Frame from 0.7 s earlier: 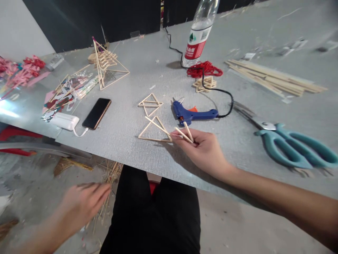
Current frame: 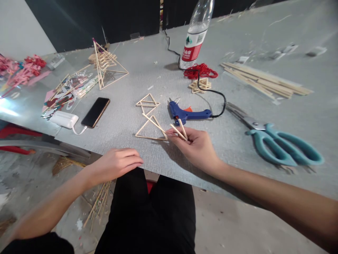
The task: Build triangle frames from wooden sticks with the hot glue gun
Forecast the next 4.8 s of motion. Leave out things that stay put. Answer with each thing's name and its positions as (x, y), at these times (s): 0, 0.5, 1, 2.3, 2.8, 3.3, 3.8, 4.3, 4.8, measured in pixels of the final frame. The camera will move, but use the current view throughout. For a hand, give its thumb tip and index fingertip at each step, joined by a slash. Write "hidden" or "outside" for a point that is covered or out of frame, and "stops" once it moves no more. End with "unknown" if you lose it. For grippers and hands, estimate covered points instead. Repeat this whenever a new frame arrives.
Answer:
left hand: (139, 164)/(144, 165) (140, 163)/(141, 164) (138, 163)/(141, 164) (136, 168)/(138, 167) (136, 165)/(139, 165) (90, 180)/(94, 187) (130, 172)/(140, 168) (132, 177)/(138, 169) (133, 167)/(140, 165)

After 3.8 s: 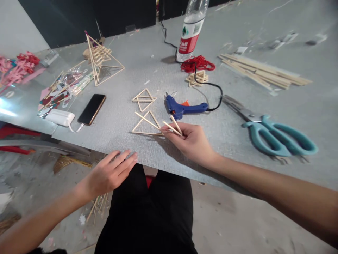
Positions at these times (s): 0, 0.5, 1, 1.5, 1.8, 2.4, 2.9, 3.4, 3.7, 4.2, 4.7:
left hand: (127, 168)/(137, 163) (129, 172)/(135, 164) (130, 163)/(136, 160) (132, 161)/(135, 161) (131, 161)/(134, 160) (132, 160)/(135, 160) (131, 160)/(135, 160) (100, 173)/(97, 178) (130, 165)/(134, 164) (135, 160)/(135, 161) (134, 159)/(134, 160)
right hand: (163, 132)/(160, 133) (163, 133)/(160, 134) (163, 133)/(161, 137) (163, 133)/(161, 137) (163, 133)/(161, 136) (163, 133)/(161, 137) (163, 133)/(161, 137) (162, 133)/(162, 138) (162, 133)/(161, 137) (162, 132)/(165, 140) (162, 133)/(163, 140)

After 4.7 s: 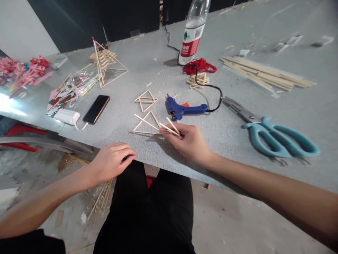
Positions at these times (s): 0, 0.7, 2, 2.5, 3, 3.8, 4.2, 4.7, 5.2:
pair of short wooden sticks: (171, 128) (171, 128) (171, 127) (171, 128) (182, 121) (178, 122) stops
single wooden stick: (147, 122) (146, 123) (147, 121) (147, 122) (155, 111) (152, 114) stops
left hand: (134, 156)/(134, 157) (133, 157)/(134, 160) (144, 156)/(149, 155) (133, 162)/(136, 163) (98, 173)/(95, 179) (140, 132)/(141, 131) (139, 130)/(139, 129) (140, 122)/(141, 120) (86, 171)/(96, 172)
right hand: (160, 131)/(162, 138) (161, 132)/(161, 137) (162, 131)/(162, 136) (161, 131)/(163, 137) (168, 125)/(165, 130) (165, 126)/(163, 130) stops

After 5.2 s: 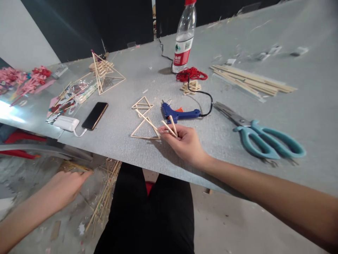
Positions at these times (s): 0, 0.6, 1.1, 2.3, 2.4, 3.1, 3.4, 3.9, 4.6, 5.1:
wooden stick triangle frame: (145, 131) (146, 129) (115, 128) stops
left hand: (84, 176)/(94, 178) (130, 136)/(134, 134) (115, 136)/(119, 136) (139, 136)/(139, 139) (138, 136)/(138, 139) (89, 165)/(87, 173) (127, 141)/(132, 139) (148, 133)/(148, 133) (148, 128)/(147, 129) (148, 133)/(148, 133)

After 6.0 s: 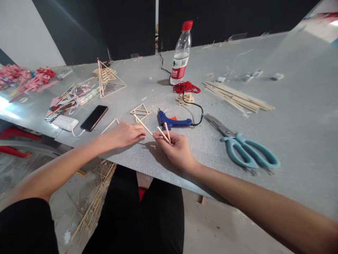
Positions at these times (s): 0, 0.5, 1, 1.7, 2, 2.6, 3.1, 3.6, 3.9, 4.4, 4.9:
single wooden stick: (145, 126) (144, 126) (147, 122) (147, 121) (146, 122) (145, 123) (145, 124) (147, 120) stops

